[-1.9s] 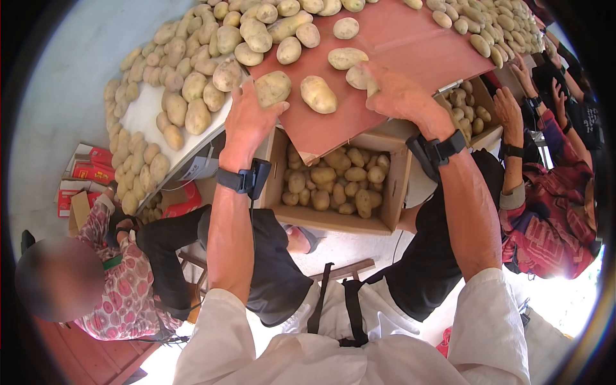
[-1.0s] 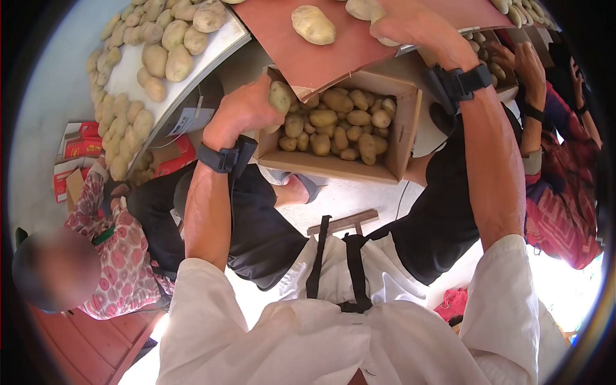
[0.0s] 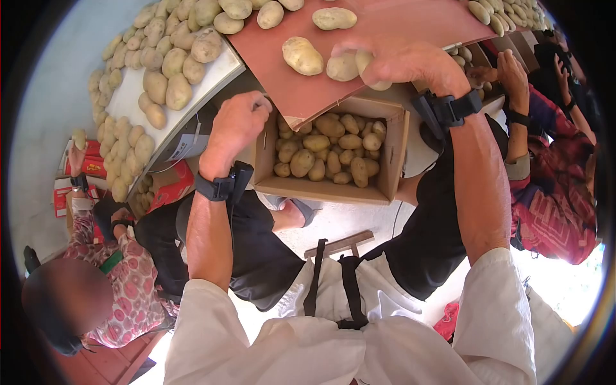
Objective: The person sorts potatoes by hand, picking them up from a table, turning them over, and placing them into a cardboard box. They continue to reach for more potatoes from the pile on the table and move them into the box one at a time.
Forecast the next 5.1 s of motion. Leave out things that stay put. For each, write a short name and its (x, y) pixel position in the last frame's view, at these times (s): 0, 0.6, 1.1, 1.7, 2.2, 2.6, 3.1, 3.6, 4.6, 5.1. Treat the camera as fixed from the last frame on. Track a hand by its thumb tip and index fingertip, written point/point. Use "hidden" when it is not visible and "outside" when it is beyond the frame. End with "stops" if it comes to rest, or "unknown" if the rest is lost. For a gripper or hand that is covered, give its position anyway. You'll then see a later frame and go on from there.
large yellow oval potato: (302, 56) (302, 56) (301, 48) (359, 80) hidden hidden hidden hidden hidden hidden
oblong yellow potato: (372, 70) (364, 84) (375, 77) (406, 72) (419, 80) (404, 114) hidden hidden hidden hidden
pale oblong potato: (334, 18) (334, 18) (334, 18) (334, 18) (334, 18) (334, 18) (334, 18) (334, 18) (336, 40) (348, 49)
small tan round potato: outside outside outside outside outside outside outside outside (312, 14) (313, 44)
small pale oval potato: (270, 14) (270, 14) (270, 14) (270, 14) (270, 14) (270, 14) (270, 14) (270, 14) (288, 18) (292, 33)
left hand: (262, 110)/(262, 111) (264, 63)/(266, 62) (307, 48)/(288, 30) (361, 97)/(364, 68) (370, 84)/(369, 68) (340, 62)/(335, 49) (307, 57)/(299, 49) (283, 49)/(269, 39) (292, 34)/(277, 5) (290, 45)/(282, 19)
right hand: (372, 82)/(343, 56) (366, 86)/(346, 78) (378, 78)/(368, 70) (406, 71)/(400, 64) (421, 79)/(427, 79) (405, 123)/(395, 108) (385, 85)/(382, 73) (354, 18)/(357, 1) (313, 30)/(319, 5) (329, 64)/(324, 24)

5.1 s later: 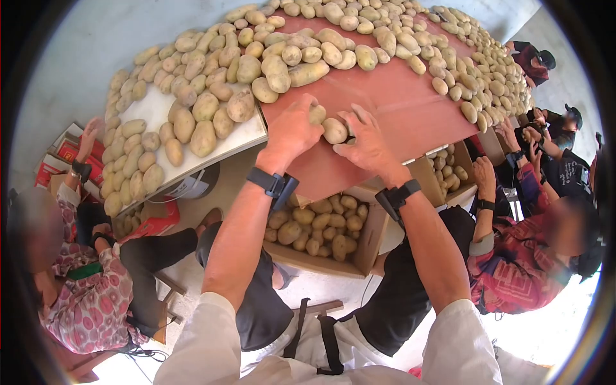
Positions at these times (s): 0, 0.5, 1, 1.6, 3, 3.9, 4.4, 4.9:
pale oblong potato: (356, 138) (364, 148) (372, 158) (366, 198) hidden hidden hidden hidden
small pale round potato: hidden (348, 139) (351, 137) (351, 137) (351, 137) (351, 137) (344, 129) (332, 123)
small tan round potato: (334, 131) (330, 149) (330, 149) (330, 149) (330, 149) (337, 149) (315, 172) (279, 231)
small pale oval potato: (316, 115) (309, 136) (305, 132) (299, 126) hidden hidden hidden hidden
left hand: (314, 126)/(313, 101) (311, 154)/(306, 124) (309, 150)/(301, 121) (299, 136)/(294, 122) (284, 191)/(274, 176) (345, 156)/(336, 131) (314, 181)/(317, 155) (269, 209)/(272, 189)
right hand: (339, 148)/(342, 113) (347, 162)/(341, 123) (372, 174)/(375, 144) (368, 200)/(368, 184) (368, 194)/(371, 190) (377, 180)/(378, 179) (336, 136)/(340, 122) (332, 125)/(331, 121)

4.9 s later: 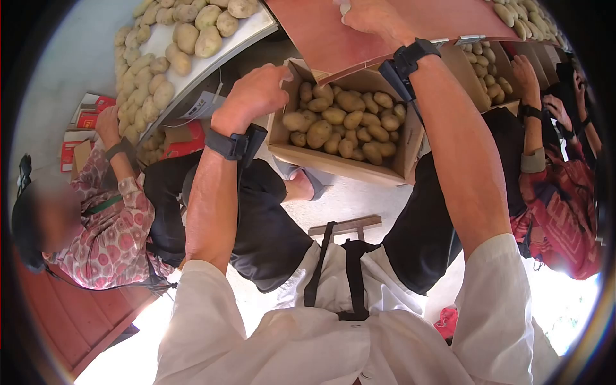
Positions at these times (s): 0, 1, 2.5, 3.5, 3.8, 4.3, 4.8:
small pale round potato: (345, 7) (384, 113) hidden hidden hidden hidden hidden
long pale yellow potato: outside outside outside outside outside outside (290, 3)
left hand: (283, 96)/(285, 77) (282, 68)/(275, 58) (304, 42)/(297, 41) (305, 38)/(296, 30) (293, 24)/(283, 20) outside (296, 0)/outside
right hand: (345, 8)/(345, 7) (388, 106)/(380, 96) (354, 20)/(360, 9) outside outside outside outside

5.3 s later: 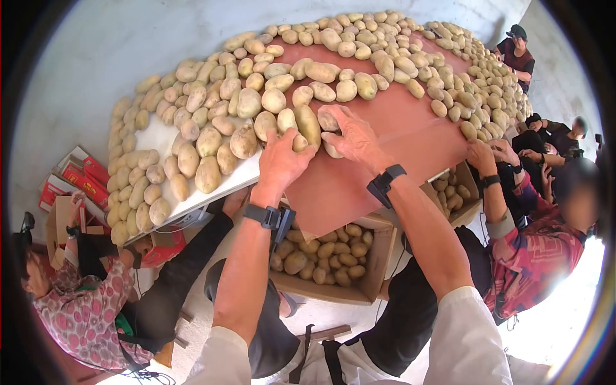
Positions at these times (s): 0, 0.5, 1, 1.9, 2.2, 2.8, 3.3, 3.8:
large long yellow potato: (308, 126) (322, 158) stops
long pale yellow potato: (297, 144) (298, 178) (303, 175) (306, 185) (307, 186) (312, 207) (341, 259) (363, 286)
slender pale potato: (286, 122) (290, 148) (286, 152) stops
pinkish oblong potato: (328, 120) (344, 150) (356, 149) (361, 149) (361, 149) (361, 149) hidden hidden
round yellow spotted potato: (333, 149) (340, 181) stops
tan oval potato: hidden (359, 183) (366, 195) (361, 199) (362, 218) hidden hidden hidden
left hand: (314, 150)/(296, 136) (311, 169)/(296, 159) (312, 180)/(295, 162) (312, 198)/(301, 172) (310, 195)/(299, 173) (313, 218)/(300, 198) (342, 259)/(342, 239) (364, 285)/(358, 275)
right hand: (327, 134)/(326, 113) (346, 169)/(335, 147) (361, 166)/(360, 140) (360, 213)/(365, 185) (364, 230)/(365, 206) (371, 238)/(373, 222) (369, 227)/(371, 215) (365, 221)/(369, 211)

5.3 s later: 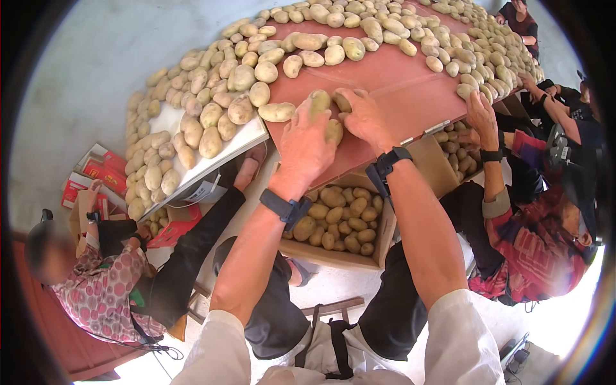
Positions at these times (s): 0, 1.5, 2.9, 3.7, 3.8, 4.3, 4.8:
large long yellow potato: (319, 104) (317, 113) (317, 113) (317, 113) (317, 111) (324, 120) (358, 215)
pinkish oblong potato: (343, 100) (345, 150) (345, 149) (364, 240) stops
round yellow spotted potato: (333, 132) (314, 156) (322, 227) hidden hidden hidden hidden
left hand: (329, 139)/(327, 110) (315, 169)/(314, 149) (311, 228)/(319, 215) (305, 137)/(295, 122) (315, 132)/(301, 112) (325, 135)/(314, 114) (357, 209)/(353, 202)
right hand: (347, 113)/(340, 93) (350, 168)/(344, 138) (353, 167)/(345, 145) (349, 164)/(355, 158) (346, 160)/(349, 153) (361, 153)/(363, 145) (367, 145)/(370, 143)

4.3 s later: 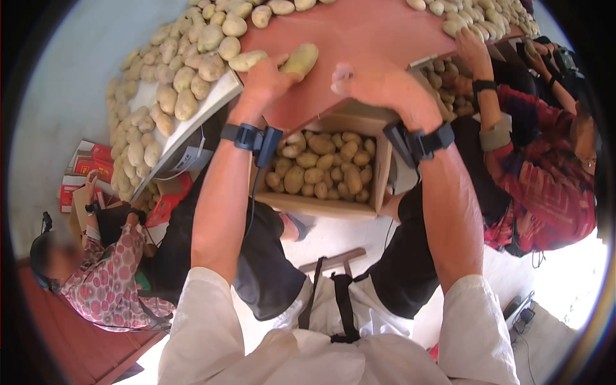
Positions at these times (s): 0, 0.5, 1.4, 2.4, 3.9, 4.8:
large long yellow potato: (299, 62) (340, 152) (372, 153) stops
slender pale potato: (247, 61) (247, 61) (247, 61) (301, 91) hidden hidden
left hand: (299, 74)/(287, 56) (339, 145)/(336, 140) (337, 103)/(331, 110) (306, 105)/(298, 87) (328, 181)/(326, 180) (297, 116)/(284, 108)
right hand: (338, 86)/(341, 80) (343, 77)/(347, 76) (355, 83)/(359, 82) (341, 85)/(349, 82) (341, 87)/(343, 73) (315, 10)/outside

